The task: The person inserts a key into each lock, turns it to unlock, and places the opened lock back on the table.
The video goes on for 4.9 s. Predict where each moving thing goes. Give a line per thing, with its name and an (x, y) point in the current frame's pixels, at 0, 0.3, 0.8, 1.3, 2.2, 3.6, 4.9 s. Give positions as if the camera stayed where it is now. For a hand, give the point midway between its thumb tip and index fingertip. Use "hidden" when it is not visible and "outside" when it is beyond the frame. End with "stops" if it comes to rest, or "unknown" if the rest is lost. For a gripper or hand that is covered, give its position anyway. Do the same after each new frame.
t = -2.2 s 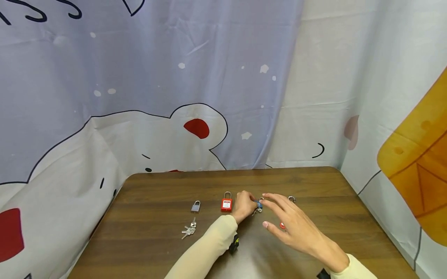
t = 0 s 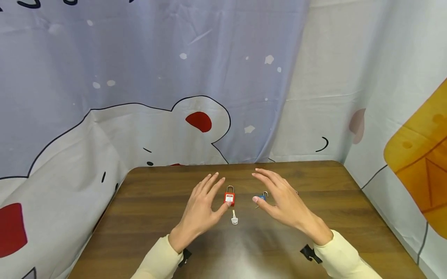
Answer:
left hand: (225, 189) (218, 191) (214, 198) (213, 199) (214, 203) stops
right hand: (250, 185) (245, 187) (237, 209) (236, 222) stops

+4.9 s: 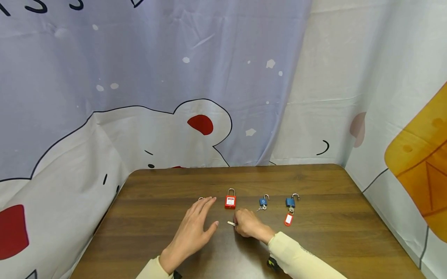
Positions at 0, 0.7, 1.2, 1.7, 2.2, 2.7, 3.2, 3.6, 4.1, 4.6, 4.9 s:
single silver key: (233, 224) (232, 226) (232, 226) (234, 224) (238, 214) (247, 197) (255, 189) (255, 189) (253, 191) stops
left hand: (215, 208) (216, 211) (217, 212) (215, 211) (215, 208) (216, 204) (228, 195) (240, 187) (248, 187) (247, 192) (245, 192)
right hand: (236, 225) (238, 226) (237, 227) (236, 226) (237, 214) (245, 199) (253, 193) (253, 192) (253, 195) (252, 197) (252, 190)

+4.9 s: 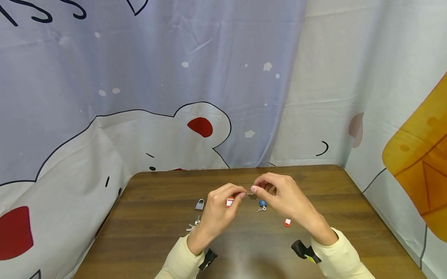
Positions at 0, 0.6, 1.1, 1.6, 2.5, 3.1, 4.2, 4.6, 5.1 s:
red padlock: (230, 202) (230, 202) (230, 202) (230, 202) (230, 202) (232, 203) (230, 203) (230, 202) (233, 192)
left hand: (243, 192) (241, 191) (240, 191) (232, 181) (227, 195) (229, 199) (229, 201) (227, 201) (231, 189)
right hand: (249, 189) (249, 197) (250, 200) (254, 197) (257, 197) (257, 198) (257, 199) (257, 197) (257, 193)

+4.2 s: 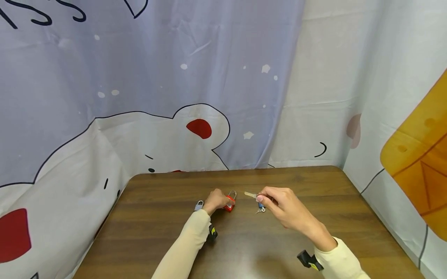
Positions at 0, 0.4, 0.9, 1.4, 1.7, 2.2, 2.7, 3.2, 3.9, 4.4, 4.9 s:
red padlock: (229, 204) (229, 203) (232, 193) (235, 183) (235, 179) (233, 173) (228, 173) (225, 177) (228, 181) (235, 187) (237, 187)
single silver key: (253, 195) (253, 194) (253, 190) (256, 185) (256, 185) (255, 184) (250, 186) (244, 190) (244, 193) (247, 196) (249, 196)
left hand: (228, 202) (226, 202) (230, 191) (233, 180) (233, 176) (230, 171) (225, 171) (221, 174) (223, 178) (231, 184) (234, 185)
right hand: (256, 200) (256, 198) (256, 194) (258, 191) (259, 192) (258, 192) (252, 194) (246, 196) (245, 198) stops

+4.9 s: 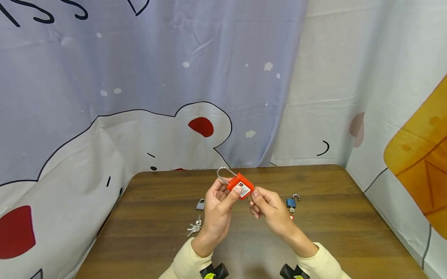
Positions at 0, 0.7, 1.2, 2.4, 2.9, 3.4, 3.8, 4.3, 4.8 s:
red padlock: (240, 187) (241, 193) (241, 200) (245, 218) (247, 220) (246, 217) (248, 217) (242, 204) (239, 200)
single silver key: (251, 195) (249, 206) (245, 213) (245, 231) (246, 233) (247, 230) (251, 230) (244, 218) (239, 211)
left hand: (236, 184) (238, 188) (239, 197) (245, 214) (245, 215) (246, 214) (248, 213) (239, 201) (236, 196)
right hand: (249, 198) (247, 204) (253, 192) (243, 202) (244, 198) (244, 204) (241, 202) (247, 189) (247, 198)

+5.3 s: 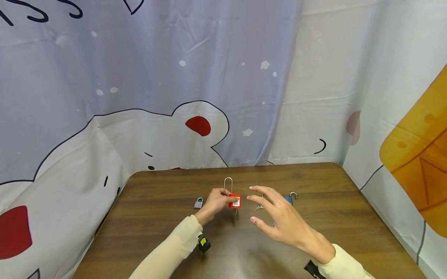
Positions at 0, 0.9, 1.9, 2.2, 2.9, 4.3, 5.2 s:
left hand: (232, 197) (230, 199) (224, 194) (225, 190) (224, 185) (202, 185) (184, 200)
right hand: (246, 206) (245, 213) (243, 215) (243, 210) (243, 199) (201, 205) (197, 215)

